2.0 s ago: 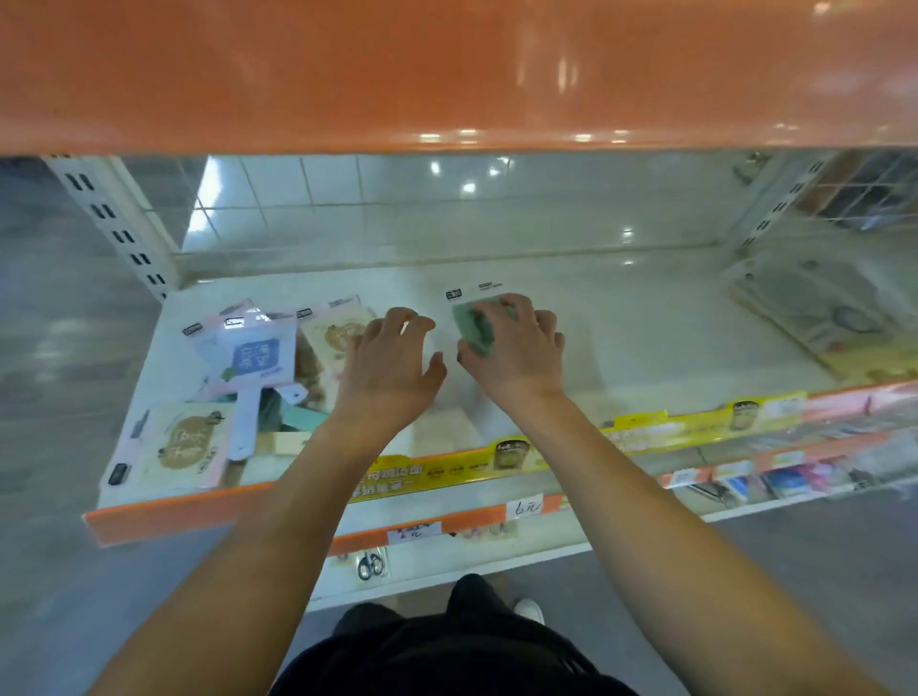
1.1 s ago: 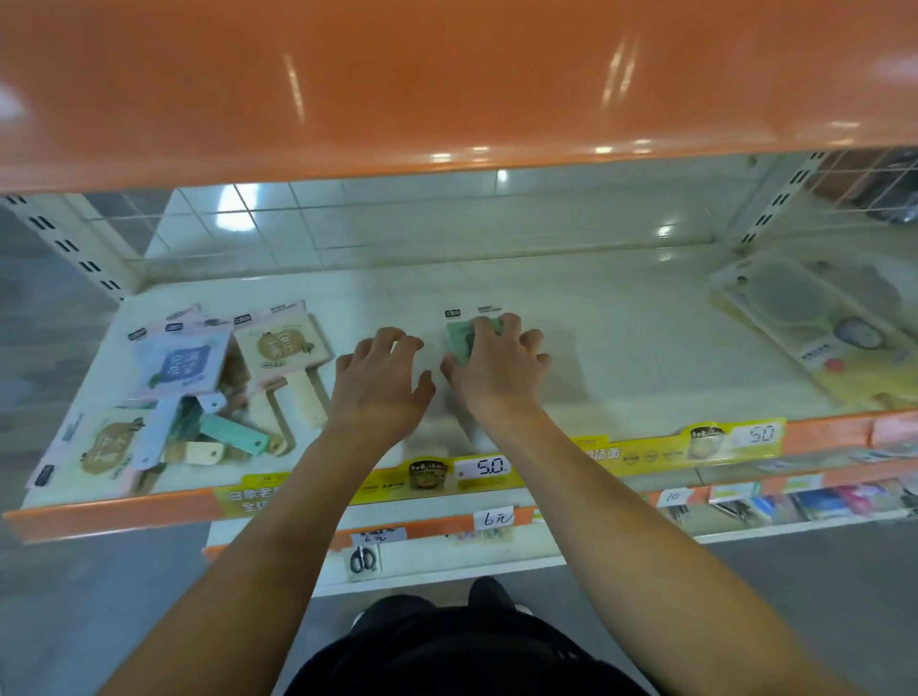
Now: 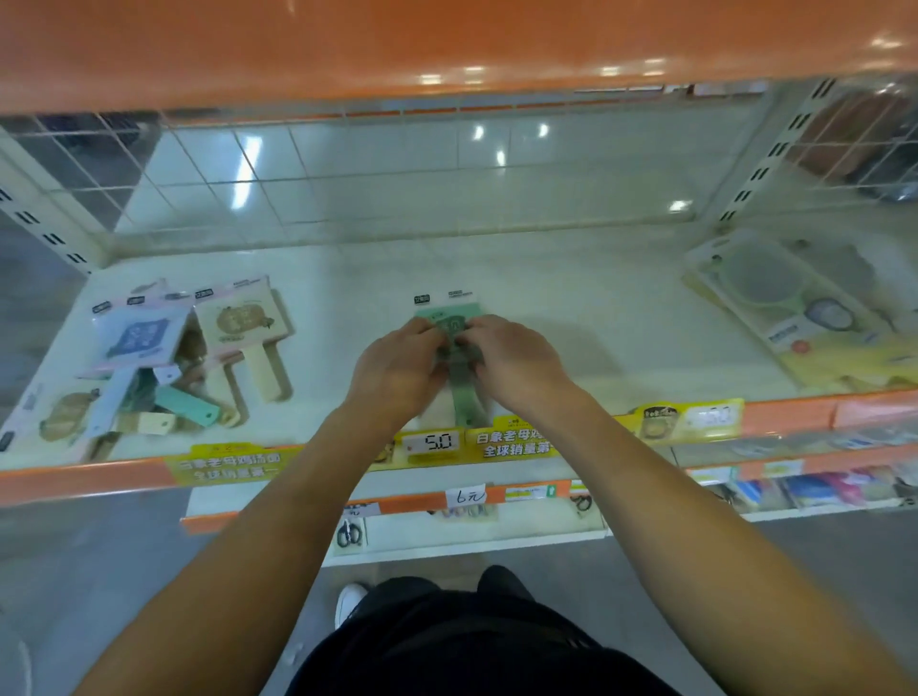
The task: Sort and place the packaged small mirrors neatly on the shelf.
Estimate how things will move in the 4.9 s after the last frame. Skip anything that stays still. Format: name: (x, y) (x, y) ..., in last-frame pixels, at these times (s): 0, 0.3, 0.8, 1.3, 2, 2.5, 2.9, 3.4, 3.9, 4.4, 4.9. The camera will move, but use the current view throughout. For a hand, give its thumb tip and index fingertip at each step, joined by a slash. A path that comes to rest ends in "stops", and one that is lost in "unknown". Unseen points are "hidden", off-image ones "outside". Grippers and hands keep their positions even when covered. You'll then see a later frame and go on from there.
green packaged hand mirror: (452, 337) (452, 337) (477, 329) stops
blue packaged hand mirror: (141, 339) (141, 339) (141, 339) (141, 339) (141, 339) (127, 333) (134, 331) (124, 332) (202, 306) (361, 311) (376, 341)
left hand: (445, 360)/(441, 345) (445, 368)/(443, 347) (431, 367)/(424, 331) (246, 386)/(224, 351) (82, 428)/(63, 409) (53, 423)/(21, 403) (30, 428)/(3, 408) (38, 427)/(13, 404) (123, 391)/(105, 364) (277, 369)/(266, 342) (297, 381)/(283, 347)
right hand: (480, 363)/(458, 346) (484, 353)/(467, 343) (464, 332)/(454, 311) (267, 341)/(271, 306) (119, 375)/(122, 343) (84, 362)/(105, 326) (60, 371)/(113, 325) (75, 369)/(110, 332) (137, 334)/(170, 297) (309, 336)/(335, 301) (331, 368)/(348, 333)

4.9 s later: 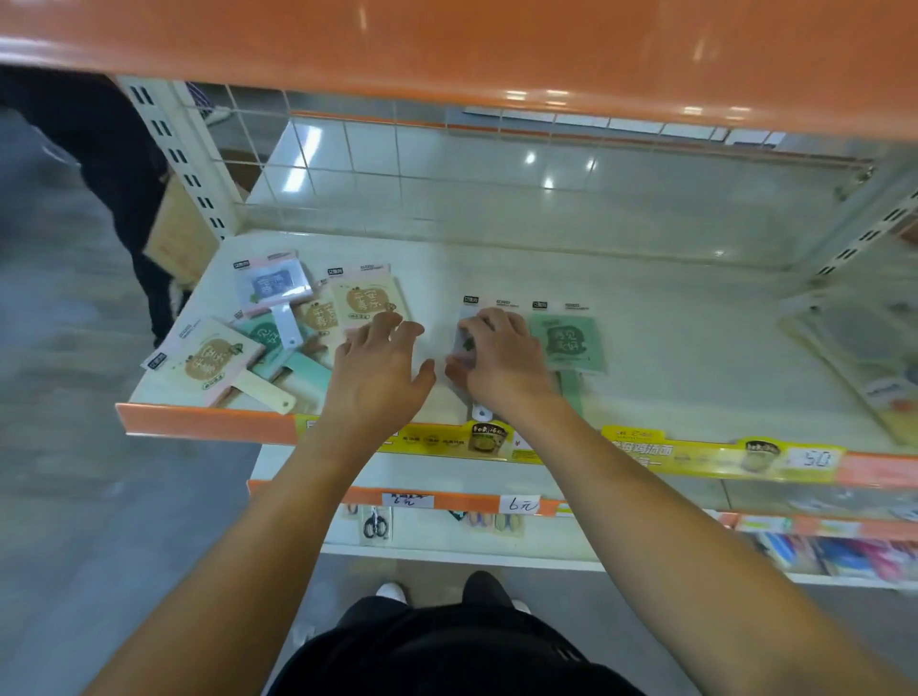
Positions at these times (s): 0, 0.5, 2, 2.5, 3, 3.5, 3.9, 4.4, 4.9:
blue packaged hand mirror: (488, 339) (489, 331) (534, 336) stops
cream packaged hand mirror: (367, 300) (367, 300) (367, 300) (367, 300) (367, 300) (367, 300) (361, 300) (359, 301) (399, 284)
left hand: (428, 363)/(414, 331) (444, 360)/(431, 328) (559, 355)/(557, 359) (563, 357)/(559, 357) (475, 350)/(467, 322) (322, 364)/(305, 334) (310, 348)/(290, 325) (299, 333)/(287, 306) (338, 336)/(329, 306)
right hand: (450, 356)/(464, 327) (466, 339)/(475, 310) (589, 363)/(589, 338) (594, 362)/(589, 338) (509, 329)/(513, 294) (358, 333)/(375, 295) (331, 325)/(354, 291) (331, 323)/(349, 295) (369, 311)/(392, 291)

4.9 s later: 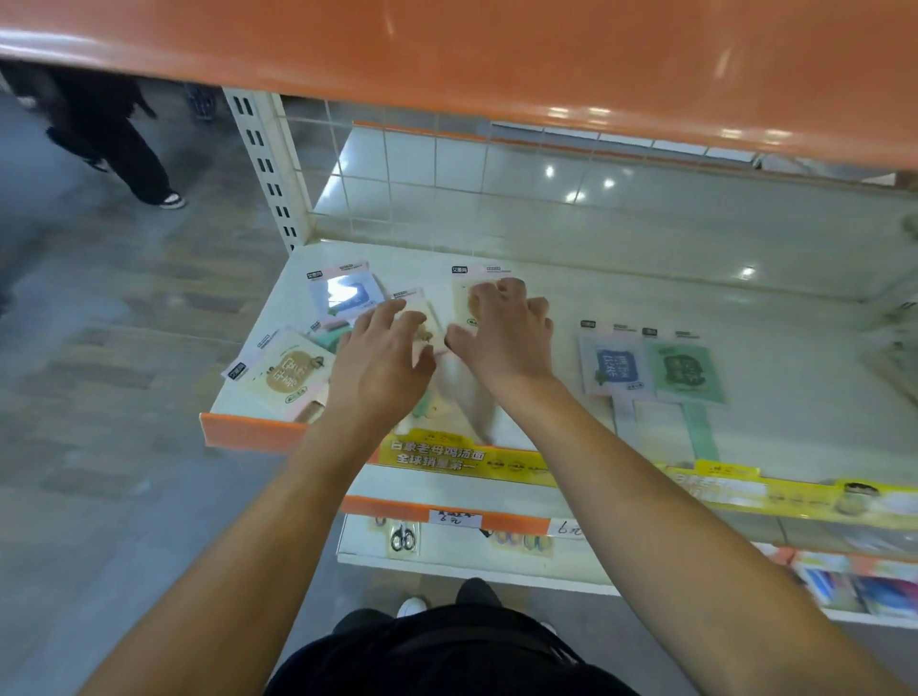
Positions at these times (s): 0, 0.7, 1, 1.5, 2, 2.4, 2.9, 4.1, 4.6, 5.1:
cream packaged hand mirror: (486, 304) (518, 348) (529, 350) (525, 345) (524, 349) stops
left hand: (425, 354)/(414, 323) (465, 361)/(458, 333) (515, 363)/(508, 336) (590, 368)/(571, 336) (588, 379)/(548, 350) (597, 379)/(549, 360) (596, 378)/(548, 358) (537, 365)/(523, 330) (394, 375)/(372, 355) (309, 368)/(289, 346)
right hand: (456, 330)/(476, 310) (483, 357)/(507, 351) (552, 348)/(563, 324) (639, 360)/(647, 334) (634, 375)/(640, 351) (637, 378)/(641, 352) (632, 378)/(640, 349) (558, 353)/(570, 318) (420, 349)/(430, 309) (333, 335)/(343, 298)

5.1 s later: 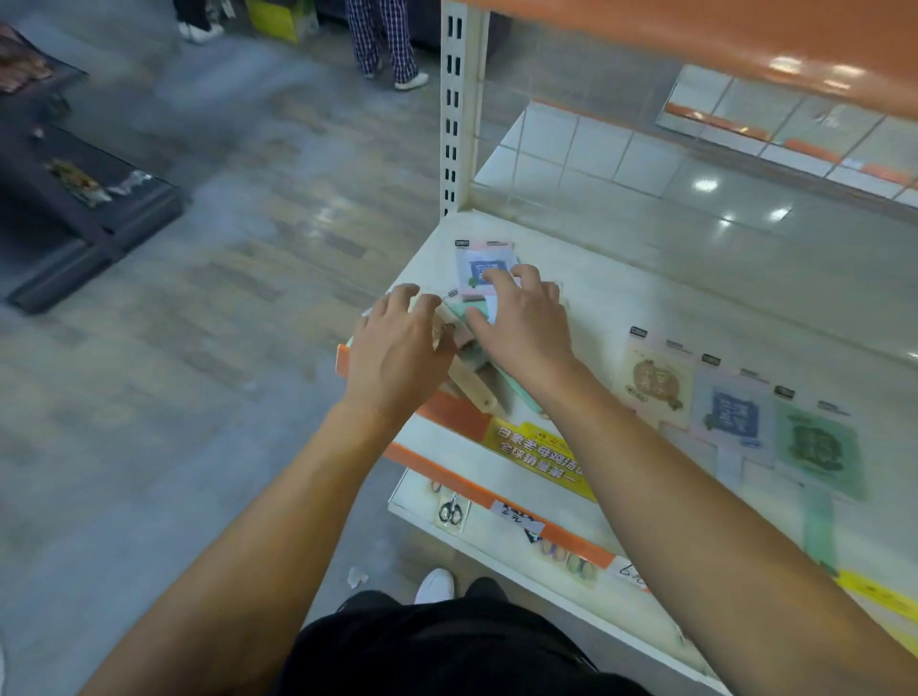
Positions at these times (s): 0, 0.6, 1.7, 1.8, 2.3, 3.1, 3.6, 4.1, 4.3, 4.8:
blue packaged hand mirror: (486, 271) (482, 272) (768, 379) (791, 394) (803, 431) (807, 433) (809, 440) (815, 443) (825, 444) (822, 445)
left hand: (443, 333)/(430, 306) (432, 309)/(421, 289) (684, 386)/(676, 350) (705, 396)/(699, 360) (751, 425)/(739, 392) (797, 466)/(794, 446) (802, 484)/(798, 457) (801, 486)/(813, 435) (789, 488)/(794, 441) (612, 463)/(601, 413)
right hand: (472, 307)/(488, 274) (452, 290)/(474, 270) (738, 391)/(767, 377) (760, 404)/(789, 390) (775, 442)/(800, 430) (870, 483)/(855, 451) (866, 496)/(862, 461) (870, 499)/(878, 460) (841, 488)/(843, 454) (669, 465)/(666, 418)

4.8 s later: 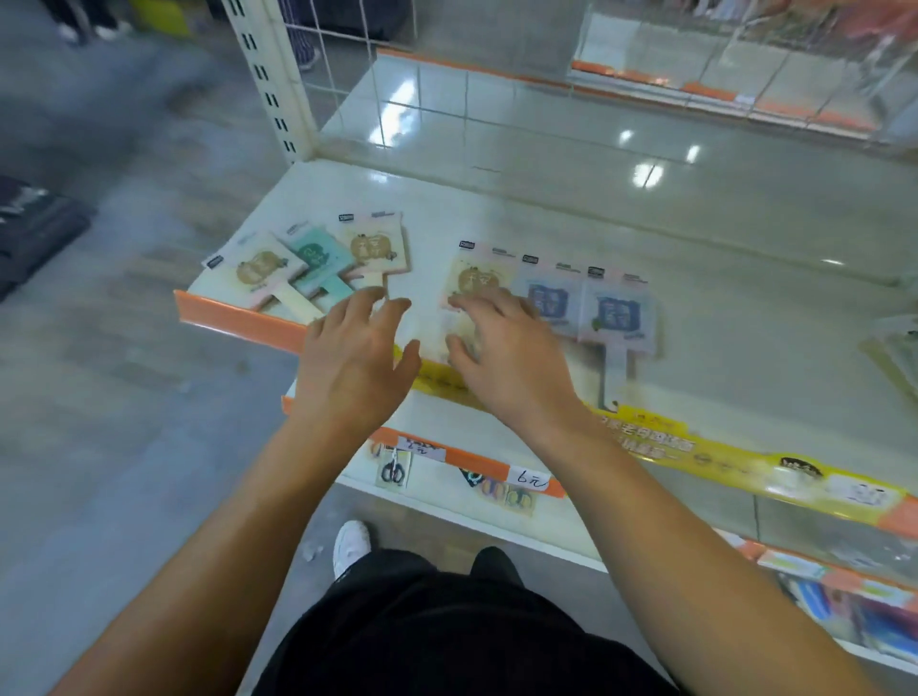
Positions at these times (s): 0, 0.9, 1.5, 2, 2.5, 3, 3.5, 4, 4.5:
cream packaged hand mirror: (258, 267) (254, 271) (249, 270) (301, 235) (443, 269) (531, 279) (533, 288) (530, 284) (537, 290)
left hand: (409, 345)/(398, 305) (197, 273)/(190, 244) (178, 280)/(173, 256) (223, 256)/(223, 236) (355, 272)/(364, 249) (450, 285)/(452, 260) (480, 287)/(476, 267) (490, 281)/(490, 251) (564, 320)/(559, 307)
right hand: (455, 337)/(455, 300) (232, 283)/(238, 256) (223, 291)/(226, 262) (264, 254)/(283, 225) (405, 281)/(435, 261) (498, 282)/(527, 274) (500, 286)/(532, 282) (530, 273)/(548, 247) (590, 322)/(605, 292)

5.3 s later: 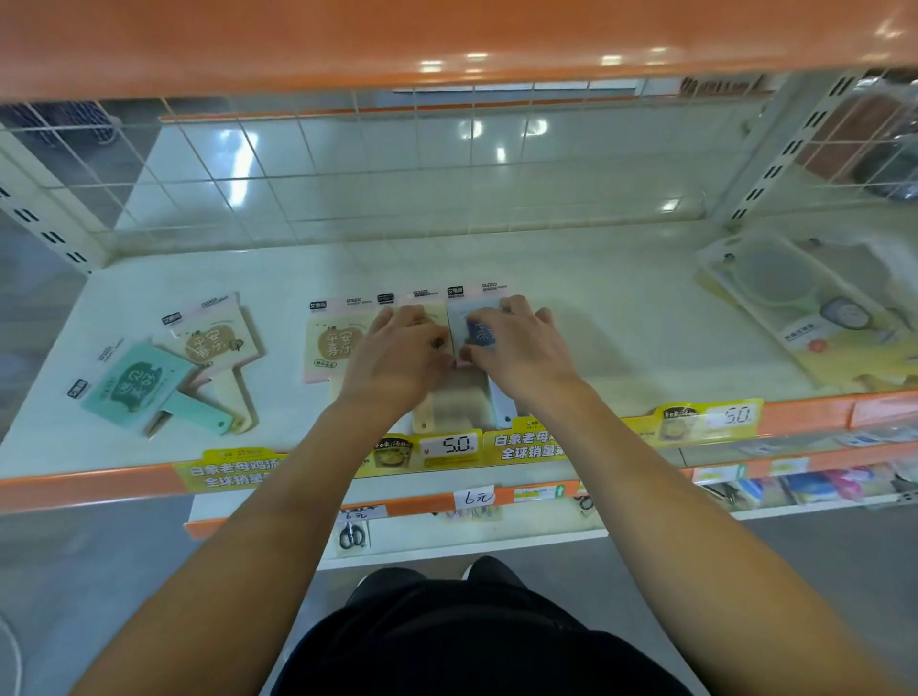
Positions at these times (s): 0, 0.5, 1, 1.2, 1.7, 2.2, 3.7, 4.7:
blue packaged hand mirror: (482, 329) (483, 327) (483, 328) (482, 329) (483, 327) (501, 324) stops
green packaged hand mirror: (135, 386) (135, 386) (135, 386) (135, 386) (135, 386) (135, 386) (148, 392) (309, 327)
left hand: (452, 353)/(444, 341) (454, 362)/(446, 334) (450, 361)/(444, 334) (452, 359)/(448, 333) (451, 357)/(450, 326) (376, 338)/(369, 307) (34, 403)/(28, 375) (182, 350)/(183, 317)
right hand: (465, 343)/(470, 314) (466, 345)/(470, 312) (476, 359)/(475, 315) (478, 356)/(475, 314) (475, 359)/(473, 316) (413, 345)/(409, 303) (96, 436)/(94, 372) (249, 342)/(285, 306)

